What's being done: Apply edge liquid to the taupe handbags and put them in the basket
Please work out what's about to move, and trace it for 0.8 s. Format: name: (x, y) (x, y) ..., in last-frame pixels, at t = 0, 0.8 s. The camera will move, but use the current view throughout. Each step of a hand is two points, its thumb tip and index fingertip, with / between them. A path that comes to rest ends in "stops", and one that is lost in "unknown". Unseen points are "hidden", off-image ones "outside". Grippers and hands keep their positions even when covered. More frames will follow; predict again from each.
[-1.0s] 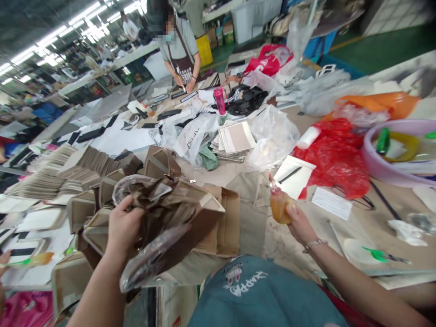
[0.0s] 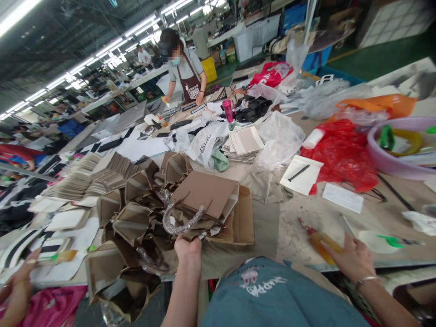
left hand: (188, 227)/(184, 214) (216, 237)/(217, 233)
right hand: (324, 243)/(335, 231) (224, 227)/(220, 218)

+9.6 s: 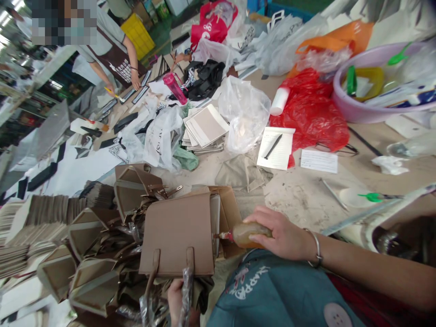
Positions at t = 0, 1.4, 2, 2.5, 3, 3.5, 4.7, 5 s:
taupe handbag with plastic-wrapped handles: hidden hidden (151, 240) (152, 245) (154, 246) (153, 242) (155, 224) (155, 219)
amber squeeze bottle with red nozzle: (248, 235) (238, 227) (235, 231) (234, 228) (232, 232) (231, 231) (233, 214) (233, 224)
right hand: (253, 232)/(245, 223) (240, 226)/(236, 219) (239, 231)/(233, 224) (236, 227)/(232, 222) (241, 237)/(229, 233) (242, 236)/(230, 229) (246, 219)/(233, 215) (246, 225)/(233, 220)

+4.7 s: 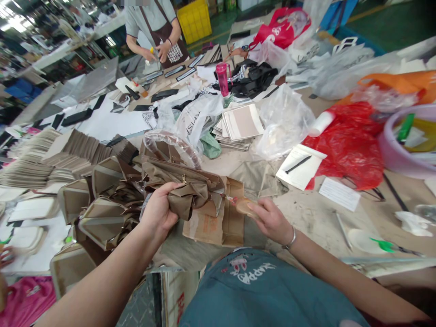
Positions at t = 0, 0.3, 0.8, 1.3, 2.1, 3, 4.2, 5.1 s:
taupe handbag with plastic-wrapped handles: (183, 186) (184, 183) (187, 180) (189, 174) (192, 171) stops
amber squeeze bottle with red nozzle: (245, 207) (242, 216) (243, 209) (245, 205) (250, 192) (257, 189) (253, 194) (251, 191)
left hand: (182, 187)/(186, 185) (181, 187)/(184, 184) (185, 180)/(188, 177) (189, 174)/(190, 171) (192, 170)/(196, 164) (194, 165)/(198, 160) stops
right hand: (255, 217)/(246, 207) (253, 222)/(244, 212) (253, 216)/(244, 205) (253, 211)/(246, 201) (262, 200)/(251, 195) (267, 200)/(259, 190) (261, 204)/(256, 193) (259, 201)/(256, 189)

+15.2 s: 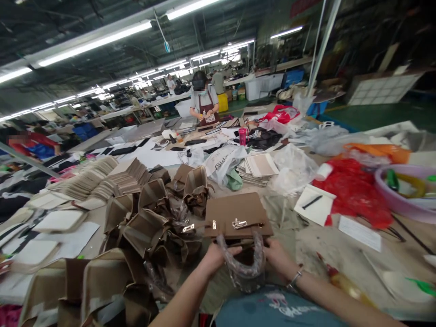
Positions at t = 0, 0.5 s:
left hand: (241, 250)/(238, 235) (235, 241)/(234, 234)
right hand: (252, 244)/(252, 247) (249, 244)/(253, 219)

